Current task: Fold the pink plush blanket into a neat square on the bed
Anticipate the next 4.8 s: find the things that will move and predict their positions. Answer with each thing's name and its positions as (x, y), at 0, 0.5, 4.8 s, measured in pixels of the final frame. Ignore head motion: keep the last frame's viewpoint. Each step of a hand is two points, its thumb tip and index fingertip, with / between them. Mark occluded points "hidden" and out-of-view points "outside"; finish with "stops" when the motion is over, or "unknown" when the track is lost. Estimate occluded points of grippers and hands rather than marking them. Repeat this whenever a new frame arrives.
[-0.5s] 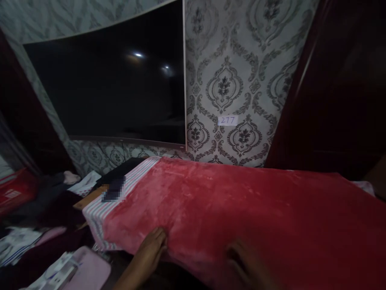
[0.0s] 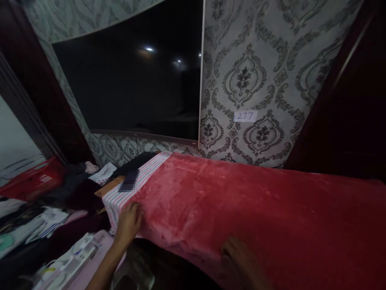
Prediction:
pink plush blanket: (265, 221) (262, 217) (260, 214)
left hand: (142, 210)/(143, 208) (133, 201)/(130, 207) (175, 152)/(174, 153)
right hand: (226, 256)/(221, 257) (224, 246)/(224, 252) unknown

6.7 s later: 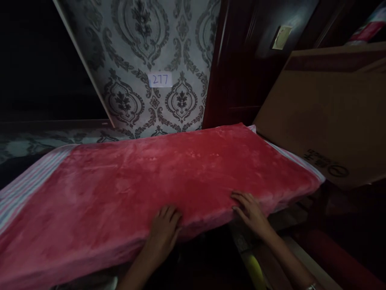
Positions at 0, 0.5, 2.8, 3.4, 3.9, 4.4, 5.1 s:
pink plush blanket: (187, 177) (190, 177) (191, 180) (193, 178) (190, 179) (190, 178) (193, 170)
left hand: (178, 225)/(181, 216) (176, 215)/(178, 220) unknown
right hand: (234, 204)/(230, 197) (236, 199)/(236, 205) (230, 210)/(226, 205) (203, 214)/(199, 218) (200, 218)/(195, 218) (201, 220)/(195, 222) (237, 196)/(234, 184)

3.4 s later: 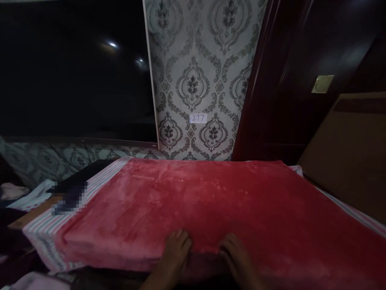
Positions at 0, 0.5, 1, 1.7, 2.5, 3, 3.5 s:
pink plush blanket: (217, 208) (213, 208) (214, 207) (217, 200) (217, 200) (226, 200) (228, 192)
left hand: (184, 247)/(192, 244) (180, 252)/(190, 245) (178, 251)/(189, 248) (197, 246)/(212, 233) unknown
right hand: (221, 248)/(217, 253) (218, 254)/(212, 252) (219, 258)/(212, 257) (270, 248)/(266, 231) (333, 242)/(336, 232) (370, 232)/(376, 224) (373, 224)/(372, 225)

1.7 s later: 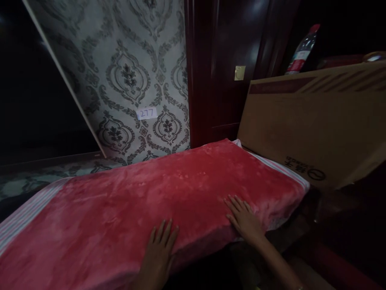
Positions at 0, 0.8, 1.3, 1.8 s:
pink plush blanket: (178, 195) (178, 195) (190, 189) (192, 180)
right hand: (226, 214)/(222, 202) (259, 190)/(260, 183) (275, 175)/(276, 168) (276, 169)/(275, 170)

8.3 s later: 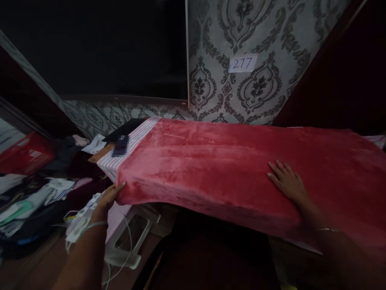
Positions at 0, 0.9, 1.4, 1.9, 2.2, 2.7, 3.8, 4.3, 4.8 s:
right hand: (268, 172)/(268, 164) (269, 173)/(268, 164) (265, 171)/(265, 162) (287, 183)/(286, 172) (333, 193)/(337, 184) (333, 191)/(338, 183) outside outside outside

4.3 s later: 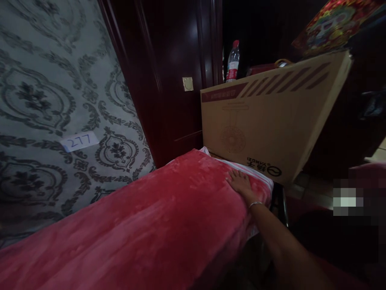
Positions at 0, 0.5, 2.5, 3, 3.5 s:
right hand: (228, 179)/(229, 173) (228, 179)/(230, 172) (207, 161)/(208, 157) (201, 165)/(201, 162) (215, 160)/(215, 159)

